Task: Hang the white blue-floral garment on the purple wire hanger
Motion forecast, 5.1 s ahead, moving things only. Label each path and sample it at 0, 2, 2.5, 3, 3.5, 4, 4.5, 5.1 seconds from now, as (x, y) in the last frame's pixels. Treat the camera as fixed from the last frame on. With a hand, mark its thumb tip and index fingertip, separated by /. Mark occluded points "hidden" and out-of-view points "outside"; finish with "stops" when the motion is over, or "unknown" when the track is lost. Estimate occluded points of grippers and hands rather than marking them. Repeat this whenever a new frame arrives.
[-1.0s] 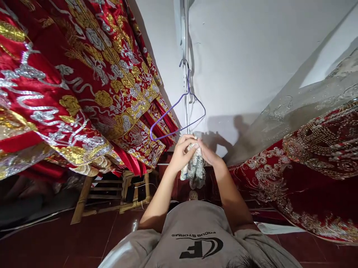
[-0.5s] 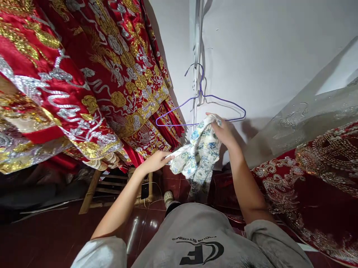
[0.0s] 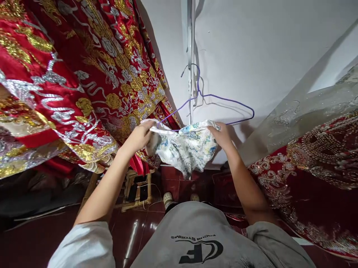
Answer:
white blue-floral garment: (186, 147) (191, 176) (177, 153) (177, 145) (189, 133) (186, 136) (183, 133) (190, 154)
purple wire hanger: (202, 109) hidden hidden (188, 112) stops
right hand: (208, 126)/(212, 131) (207, 173)/(202, 155) (209, 155)/(205, 159) (189, 157)/(192, 165) (186, 156)/(186, 164) (187, 107)/(186, 118) (187, 128)/(187, 137) (191, 142)/(194, 150)

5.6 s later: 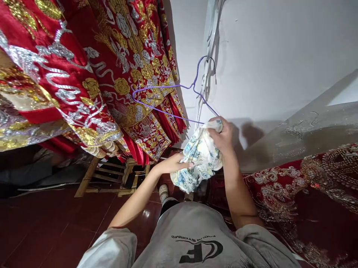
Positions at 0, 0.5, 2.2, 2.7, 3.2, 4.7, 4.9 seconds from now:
white blue-floral garment: (199, 158) (187, 151) (191, 140) (190, 146) (190, 152) (199, 131) (199, 132)
purple wire hanger: (185, 102) (185, 102) (184, 99) (200, 104) (220, 111) (202, 115) (202, 115)
left hand: (194, 166)/(190, 164) (158, 144)/(152, 142) (161, 99)/(159, 106) unknown
right hand: (207, 127)/(206, 125) (205, 126)/(206, 131) (257, 119)/(250, 120) (201, 145)/(201, 127) (258, 127)/(257, 134) (191, 159)/(191, 169) (194, 154)/(195, 163)

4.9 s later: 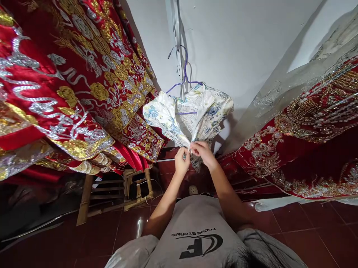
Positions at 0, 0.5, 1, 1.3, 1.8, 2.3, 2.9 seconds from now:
white blue-floral garment: (188, 121) (182, 125) (180, 123) (181, 118) (196, 127) (192, 148) (179, 143)
left hand: (190, 151)/(189, 156) (183, 130)/(182, 123) (178, 107)/(178, 108) (138, 96)/(141, 98) (172, 123)/(172, 127) (186, 136)/(189, 133) (151, 136)/(151, 138)
right hand: (189, 141)/(192, 149) (184, 96)/(185, 106) (181, 107)/(182, 116) (185, 120)/(188, 127) (193, 135)/(196, 141) (186, 131)/(189, 128) (192, 115)/(193, 113)

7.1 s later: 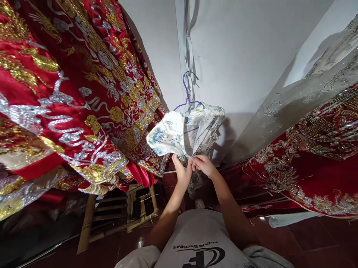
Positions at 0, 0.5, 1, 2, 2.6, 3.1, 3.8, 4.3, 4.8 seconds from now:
white blue-floral garment: (187, 138) (188, 136) (189, 138) (200, 169) (194, 165) (188, 151) (198, 144) (204, 148) (199, 145)
purple wire hanger: (188, 112) (188, 112) (188, 112) (188, 112) (188, 112) (188, 112) (197, 111) (190, 113) (191, 108)
left hand: (190, 160)/(179, 152) (190, 159)/(191, 160) (186, 137)/(185, 130) (199, 148)/(198, 150) (187, 167)/(181, 172) (161, 137)/(160, 139) (165, 122)/(170, 119) (166, 114)/(169, 114) (160, 116)/(162, 116)
right hand: (189, 158)/(190, 165) (187, 149)/(190, 155) (190, 123)/(189, 130) (198, 147)/(194, 156) (201, 133)/(194, 128) (210, 131)/(208, 130) (231, 123)/(233, 108) unknown

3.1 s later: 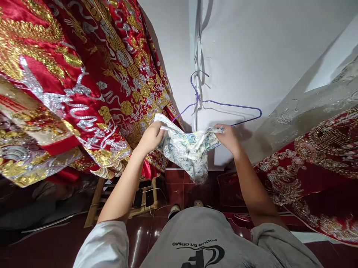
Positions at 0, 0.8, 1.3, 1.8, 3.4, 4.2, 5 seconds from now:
white blue-floral garment: (189, 149) (200, 143) (205, 148) (200, 144) (198, 142) (188, 138) (199, 139)
purple wire hanger: (204, 113) (203, 111) (194, 112) (194, 107) (211, 105) (204, 109) (204, 109)
left hand: (164, 132)/(163, 134) (170, 119)/(174, 116) (172, 111)/(174, 112) (165, 112)/(168, 113) (157, 117)/(166, 118) (167, 151)/(163, 149) (203, 161)/(203, 165)
right hand: (213, 132)/(212, 131) (235, 127)/(239, 111) unknown

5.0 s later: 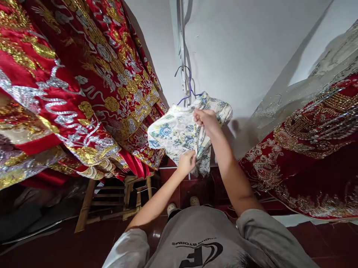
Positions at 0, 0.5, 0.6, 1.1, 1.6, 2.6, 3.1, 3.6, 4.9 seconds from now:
white blue-floral garment: (189, 134) (186, 134) (186, 134) (176, 125) (196, 142) (184, 147) (193, 137) (198, 141) (173, 161)
purple wire hanger: (190, 100) (190, 100) (190, 100) (190, 100) (190, 100) (190, 100) (190, 104) (185, 102) (167, 119)
left hand: (194, 156)/(195, 160) (183, 111)/(184, 113) (182, 112)/(183, 115) (133, 107)/(138, 113) (188, 132)/(188, 137) (154, 127)/(157, 127) (161, 110)/(162, 111) (174, 106)/(174, 106) (173, 118)/(177, 104)
right hand: (194, 108)/(196, 118) (185, 112)/(186, 121) (185, 115)/(186, 123) (186, 135)/(187, 142) (194, 134)/(192, 143) (202, 125)/(202, 127) (223, 121)/(224, 116) (224, 105)/(211, 116) (190, 113)/(199, 121)

